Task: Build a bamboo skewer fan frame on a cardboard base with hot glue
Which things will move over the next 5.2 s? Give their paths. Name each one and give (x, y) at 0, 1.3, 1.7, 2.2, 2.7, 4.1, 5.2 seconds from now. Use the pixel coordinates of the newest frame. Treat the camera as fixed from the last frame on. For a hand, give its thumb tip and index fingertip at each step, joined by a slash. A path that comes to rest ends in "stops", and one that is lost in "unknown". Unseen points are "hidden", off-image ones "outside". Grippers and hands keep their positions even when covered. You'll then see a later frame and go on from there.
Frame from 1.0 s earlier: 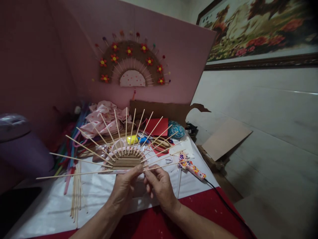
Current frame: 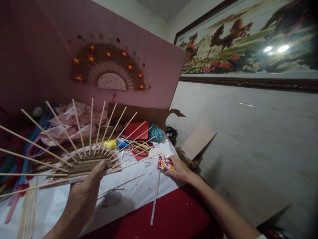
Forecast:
bamboo skewer fan frame on cardboard base: hidden (141, 140) (136, 144) (115, 150) stops
floral-patterned hot glue gun: (165, 164) (193, 157) (185, 161) (154, 162) (150, 159) stops
right hand: (165, 172)/(167, 162) (194, 160)/(188, 159) (180, 171)/(176, 173) (148, 170)/(154, 186) (145, 167)/(154, 180) (147, 168)/(156, 181) (147, 169)/(155, 182)

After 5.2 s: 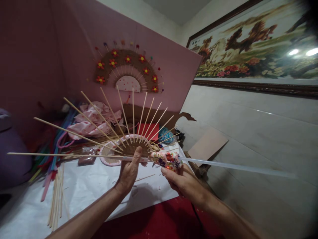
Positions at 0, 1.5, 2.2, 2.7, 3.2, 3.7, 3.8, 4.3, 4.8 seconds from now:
left hand: (140, 148)/(144, 161) (140, 148)/(146, 158) (140, 148)/(145, 156) (139, 147)/(145, 155) stops
right hand: (164, 168)/(170, 181) (162, 168)/(170, 180) (163, 167)/(169, 182) (163, 167)/(166, 179) (163, 167)/(166, 178) (163, 167)/(165, 178) (163, 167)/(165, 178) (163, 165)/(167, 177) (161, 165)/(169, 179)

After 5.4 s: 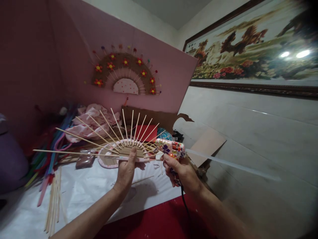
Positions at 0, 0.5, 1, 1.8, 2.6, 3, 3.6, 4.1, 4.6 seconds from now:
bamboo skewer fan frame on cardboard base: (130, 149) (125, 145) (117, 141) (103, 149) (104, 150) (106, 151) (108, 152) (110, 153) (112, 155)
floral-patterned hot glue gun: hidden (196, 150) (174, 165) (164, 161) stops
short bamboo stick: hidden hidden hidden hidden (161, 187) (148, 194) (157, 163) (155, 166) (154, 169)
left hand: (137, 149)/(138, 156) (132, 145)/(135, 150) (123, 139)/(126, 143) (112, 147)/(115, 150) (111, 148)/(114, 150) (112, 149)/(117, 152) (116, 150)/(121, 155) (118, 152)/(122, 157) (118, 154)/(125, 161)
right hand: (165, 154)/(165, 165) (187, 153)/(185, 156) (176, 166)/(175, 164) (161, 168)/(157, 165) (164, 186)/(157, 187) (156, 216)/(142, 216) (157, 168)/(157, 160) (164, 167)/(158, 164) (161, 173)/(153, 170)

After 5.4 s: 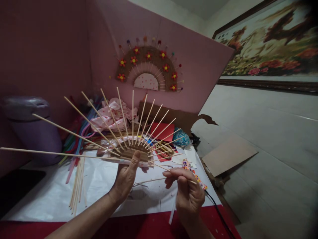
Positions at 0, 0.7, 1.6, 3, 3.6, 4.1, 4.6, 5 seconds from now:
short bamboo stick: (174, 173) (172, 178) (159, 172) (155, 170) stops
left hand: (140, 152)/(145, 171) (138, 151)/(145, 168) (138, 149)/(141, 156) (135, 146)/(143, 149) (134, 145)/(141, 148) (136, 146)/(141, 149) (137, 148)/(143, 150) (139, 147)/(144, 150)
right hand: (180, 176)/(171, 173) (180, 184)/(170, 178) (166, 188)/(160, 178) (160, 149)/(161, 152) (155, 152)/(156, 152) (155, 153)/(157, 154) stops

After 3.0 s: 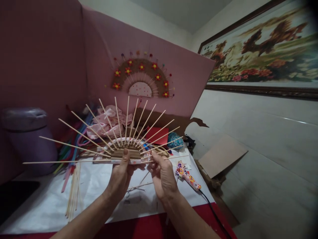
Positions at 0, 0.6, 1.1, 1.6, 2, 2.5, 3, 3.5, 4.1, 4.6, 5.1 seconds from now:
bamboo skewer fan frame on cardboard base: (125, 151) (124, 152) (126, 153) (127, 153) (127, 153) (126, 153) (127, 154) (127, 153) (127, 153) (122, 149) (119, 148)
short bamboo stick: (150, 171) (149, 171) (150, 171) (151, 172) (151, 172) (150, 173) (149, 174) (148, 174) (147, 173) (159, 173) (172, 166)
left hand: (131, 150)/(138, 153) (130, 150)/(136, 152) (131, 150)/(137, 152) (133, 152)/(139, 154) (134, 151)/(139, 154) (134, 151)/(138, 153) (134, 153)/(140, 155) (133, 151)/(138, 153) (133, 152)/(138, 153) (128, 148)/(133, 150) (125, 147)/(133, 149)
right hand: (154, 152)/(155, 155) (149, 155)/(151, 155) (150, 156)/(152, 157) (151, 156)/(153, 157) (150, 156)/(153, 158) (151, 155)/(152, 158) (149, 158)/(151, 159) (149, 157)/(151, 159) (149, 158)/(150, 158) (160, 155)/(156, 159) (180, 164)/(176, 163)

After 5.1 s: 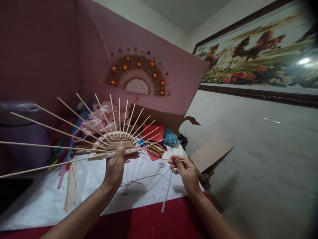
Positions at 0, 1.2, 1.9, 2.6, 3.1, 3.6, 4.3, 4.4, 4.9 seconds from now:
bamboo skewer fan frame on cardboard base: (118, 143) (136, 127) (148, 135) (148, 133) (155, 138) (155, 142) (157, 144) (156, 144) (156, 147)
floral-patterned hot glue gun: (175, 165) (180, 166) (178, 162) (205, 167) (189, 162) (186, 165) (183, 167) stops
left hand: (124, 142)/(132, 145) (142, 124)/(141, 121) (153, 134)/(155, 137) (150, 134)/(153, 134) (160, 139)/(159, 133) (161, 146)/(160, 141) (162, 150)/(161, 145) (161, 151)/(161, 147) (159, 154)/(160, 144)
right hand: (176, 158)/(172, 158) (179, 176)/(181, 166) (179, 171)/(178, 163) (198, 176)/(192, 174) (183, 173)/(181, 168) (179, 173)/(178, 171) (178, 175)/(178, 173) (177, 175)/(178, 174) (178, 176)/(177, 177)

